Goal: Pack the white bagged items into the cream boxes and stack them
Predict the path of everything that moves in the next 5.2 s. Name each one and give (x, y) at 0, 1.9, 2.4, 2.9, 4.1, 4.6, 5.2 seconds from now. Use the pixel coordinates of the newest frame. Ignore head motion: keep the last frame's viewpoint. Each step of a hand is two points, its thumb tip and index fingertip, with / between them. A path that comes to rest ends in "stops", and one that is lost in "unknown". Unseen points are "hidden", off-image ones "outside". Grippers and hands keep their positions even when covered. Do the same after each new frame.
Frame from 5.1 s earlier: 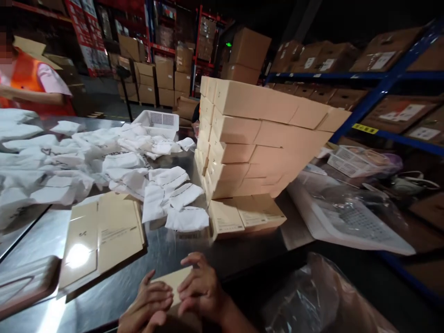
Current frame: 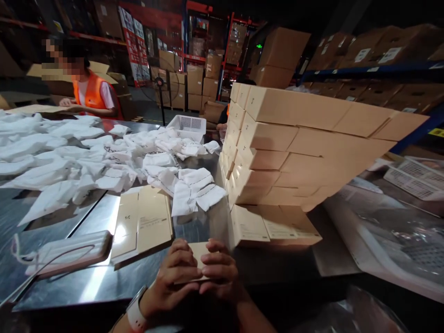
cream cardboard box: (199, 259) (260, 221) stops
cream cardboard box: hidden hidden hidden (189, 269) (204, 271) (207, 282) (199, 283)

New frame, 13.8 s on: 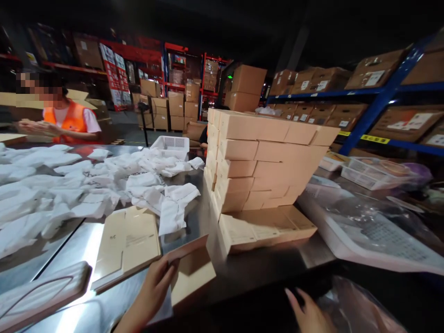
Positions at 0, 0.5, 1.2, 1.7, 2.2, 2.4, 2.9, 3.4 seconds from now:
cream cardboard box: (191, 273) (189, 276) (185, 260) stops
left hand: (180, 261)/(180, 267) (179, 254)/(183, 249) (181, 250)/(177, 241) (166, 290)/(174, 265) (175, 284)/(175, 278) (176, 281)/(175, 278) (175, 284)/(181, 271) (176, 279)/(182, 275)

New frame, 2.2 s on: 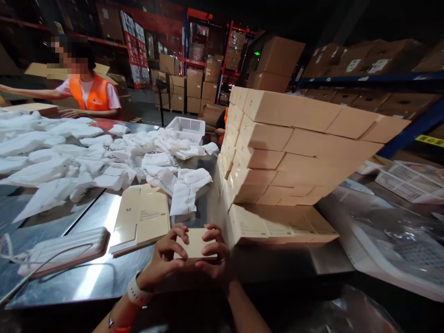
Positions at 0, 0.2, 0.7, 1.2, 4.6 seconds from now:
cream cardboard box: (196, 247) (196, 247) (196, 247) (196, 247) (253, 219)
left hand: (184, 266)/(184, 259) (185, 263)/(184, 260) (184, 266)/(191, 255) (185, 262)/(191, 258) (166, 268)/(175, 259)

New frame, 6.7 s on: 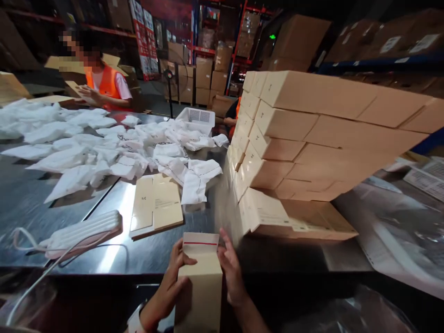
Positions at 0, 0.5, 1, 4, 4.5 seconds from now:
left hand: (187, 274)/(194, 266) (193, 273)/(203, 266) (191, 269)/(205, 271) (177, 259)/(182, 242) (187, 245)/(191, 228)
right hand: (223, 258)/(220, 229) (213, 285)/(208, 265) (213, 286)/(208, 267) (205, 257)/(204, 239) (210, 238)/(206, 224)

